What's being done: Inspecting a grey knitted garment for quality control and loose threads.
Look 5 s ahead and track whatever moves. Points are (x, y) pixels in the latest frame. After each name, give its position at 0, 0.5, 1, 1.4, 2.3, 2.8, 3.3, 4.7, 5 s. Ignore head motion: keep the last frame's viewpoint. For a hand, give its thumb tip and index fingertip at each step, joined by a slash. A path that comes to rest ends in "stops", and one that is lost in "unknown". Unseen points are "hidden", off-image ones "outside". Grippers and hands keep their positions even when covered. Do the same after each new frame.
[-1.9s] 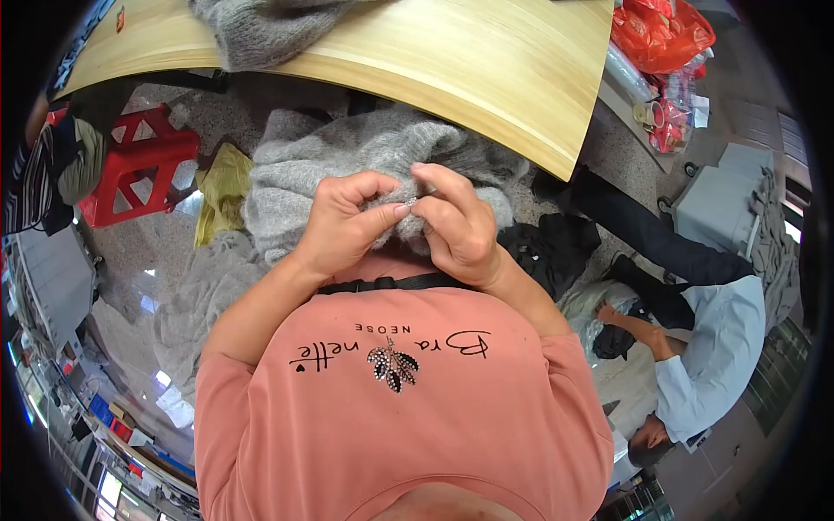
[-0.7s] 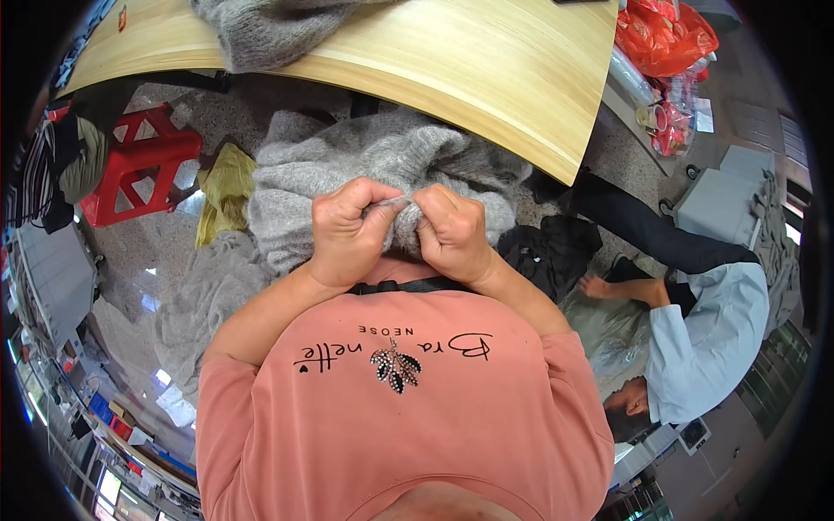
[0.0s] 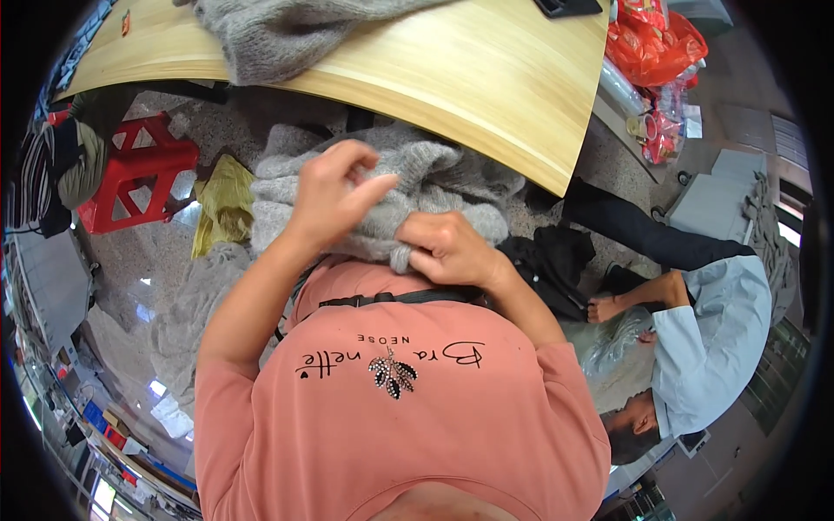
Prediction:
grey knitted cardigan: (391, 189) (286, 189) (118, 449) hidden hidden hidden hidden hidden hidden
grey knitted cardigan: (287, 29) (287, 29) (287, 29) (287, 29) (344, 66) (385, 101) (411, 142) (378, 205) (377, 201)
left hand: (397, 182)/(381, 165) (116, 233)/(116, 217) unknown
right hand: (417, 251)/(404, 240) (464, 213)/(461, 206) (397, 187)/(392, 185) (414, 191)/(412, 189) (421, 124)/(410, 111) (505, 190)/(522, 170) (424, 145)/(422, 101) (517, 215)/(522, 206) (533, 234)/(527, 223)

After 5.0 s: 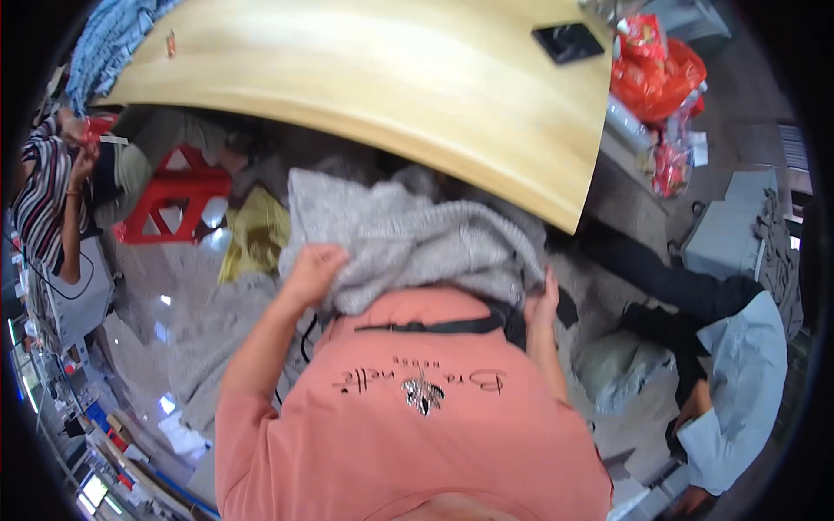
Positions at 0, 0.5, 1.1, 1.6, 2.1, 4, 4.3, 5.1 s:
grey knitted cardigan: (404, 241) (403, 243) (382, 231) (399, 229) (402, 228) (386, 221) (352, 232) (476, 221)
left hand: (352, 263)/(347, 268) (395, 220)/(404, 214) (423, 278)/(422, 269) (422, 251)/(428, 243) (427, 266)/(433, 261) (437, 258)/(445, 255) (430, 256)/(439, 249) (416, 250)/(432, 243)
right hand: (548, 273)/(542, 263) (529, 276)/(532, 264) (449, 269)/(449, 258) (458, 276)/(459, 248) (445, 276)/(448, 263) (460, 270)/(459, 261) (459, 257)/(453, 245) (448, 247)/(449, 243)

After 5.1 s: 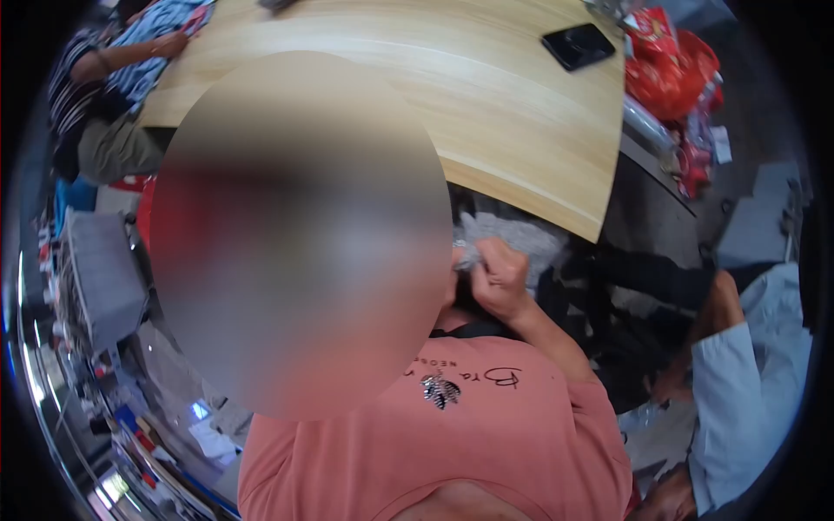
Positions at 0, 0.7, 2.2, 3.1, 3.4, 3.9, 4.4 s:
grey knitted cardigan: (502, 234) (458, 248) (453, 253) (437, 237) stops
left hand: (447, 263)/(462, 257) (432, 271)/(427, 268) (422, 302)/(424, 292) (476, 276)/(478, 272) (469, 280)/(469, 274) (461, 273)/(465, 270) (466, 270)/(464, 267)
right hand: (478, 261)/(479, 257) (521, 278)/(518, 263) (528, 277)/(527, 265) (494, 291)/(487, 283) (494, 283)/(486, 274) (490, 286)/(478, 272) (489, 279)/(487, 273)

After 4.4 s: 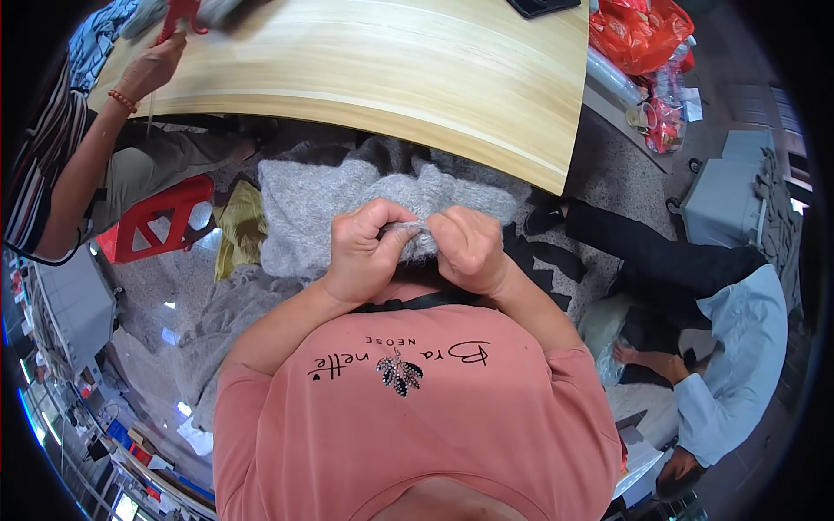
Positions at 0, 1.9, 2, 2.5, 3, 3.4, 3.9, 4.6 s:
grey knitted cardigan: (371, 191) (361, 190) (363, 191) (378, 204) (383, 200) (388, 200) (376, 188) (372, 187)
left hand: (413, 226)/(410, 223) (392, 235)/(390, 231) (400, 237)/(398, 234) (367, 205)/(371, 200) (372, 178)/(378, 173) (360, 174)/(365, 169) (425, 228)/(429, 231) (408, 231)/(407, 226)
right hand: (441, 234)/(437, 228) (444, 235)/(436, 200) (416, 246)/(407, 220) (458, 227)/(483, 203) (445, 210)/(443, 194) (501, 204)/(497, 190) (450, 244)/(444, 237) (435, 239)/(426, 217)

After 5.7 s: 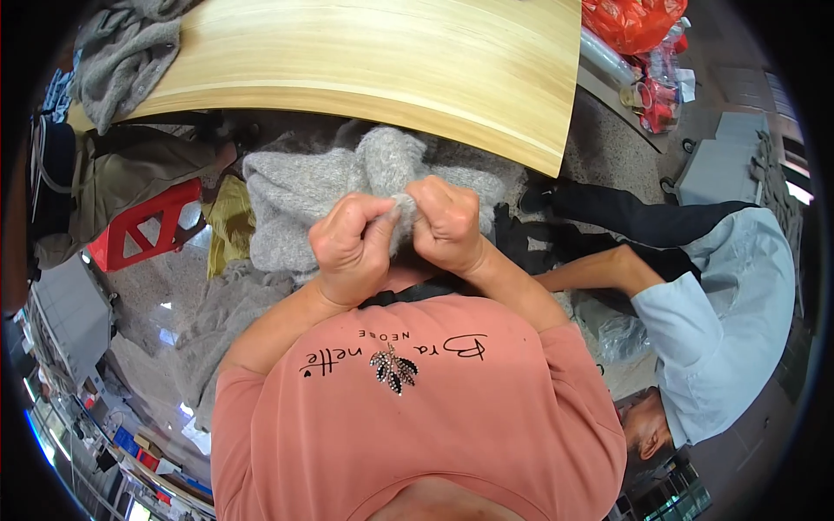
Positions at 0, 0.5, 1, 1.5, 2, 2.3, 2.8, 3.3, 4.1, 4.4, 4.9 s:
left hand: (391, 210)/(389, 209) (389, 215)/(392, 204) (394, 228)/(400, 222) (397, 216)/(403, 216) (393, 214)/(396, 209) (392, 214)/(395, 210) (387, 217)/(391, 211) (379, 215)/(386, 209) (381, 206)/(382, 202) (378, 201)/(379, 196) (378, 190)/(377, 188)
right hand: (417, 205)/(406, 198) (430, 219)/(412, 206) (422, 228)/(408, 210) (428, 226)/(424, 213) (420, 230)/(409, 219) (415, 221)/(408, 212) (416, 211)/(403, 202) (417, 215)/(396, 206) (412, 218)/(410, 213) (414, 211)/(404, 200) (409, 209)/(402, 197)

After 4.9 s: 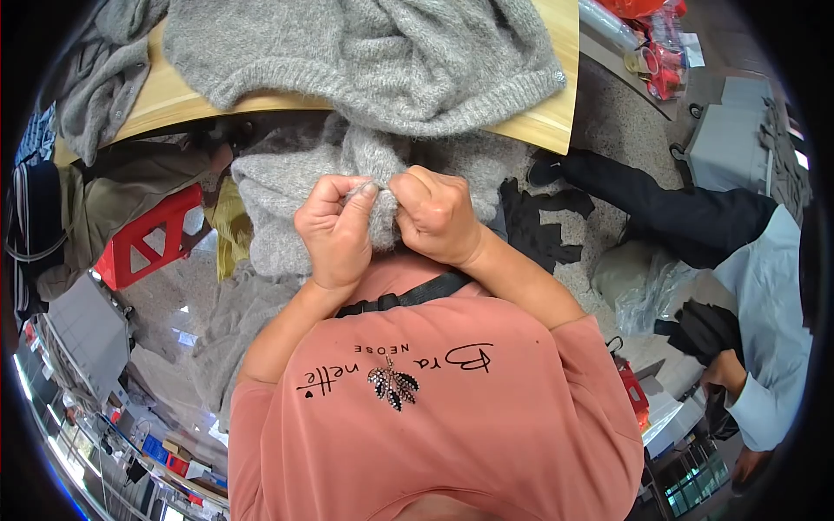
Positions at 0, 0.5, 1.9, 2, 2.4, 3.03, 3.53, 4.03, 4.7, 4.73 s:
grey knitted cardigan: (352, 169) (359, 172) (360, 174) (354, 171) (354, 174) (360, 175) (362, 182) (379, 188) stops
left hand: (369, 187)/(368, 186) (357, 178)/(355, 179) (379, 198)/(383, 204) (389, 209)/(392, 212) (396, 219)/(397, 213) (404, 221)/(394, 216) (400, 226)/(394, 227) (364, 178)/(376, 166) (357, 172)/(367, 157) (357, 172)/(367, 157)
right hand: (407, 203)/(397, 192) (388, 182)/(396, 184) (429, 197)/(431, 179) (408, 212)/(405, 202) (407, 199)/(408, 205) (405, 202)/(408, 210) (403, 212)/(405, 218) (461, 234)/(460, 192) (422, 233)/(454, 183) (424, 228)/(450, 182)

